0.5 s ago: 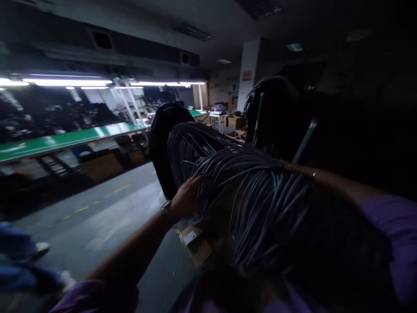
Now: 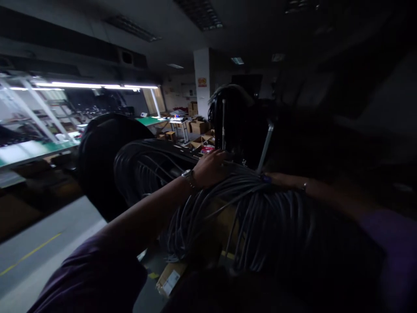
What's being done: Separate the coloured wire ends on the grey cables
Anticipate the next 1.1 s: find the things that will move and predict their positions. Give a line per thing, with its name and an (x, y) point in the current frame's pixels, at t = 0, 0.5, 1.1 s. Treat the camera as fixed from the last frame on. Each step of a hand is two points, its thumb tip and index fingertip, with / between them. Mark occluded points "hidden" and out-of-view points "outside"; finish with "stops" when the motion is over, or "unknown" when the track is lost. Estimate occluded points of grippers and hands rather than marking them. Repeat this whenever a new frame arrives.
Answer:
right hand: (265, 178)/(260, 183) (270, 169)/(271, 174) unknown

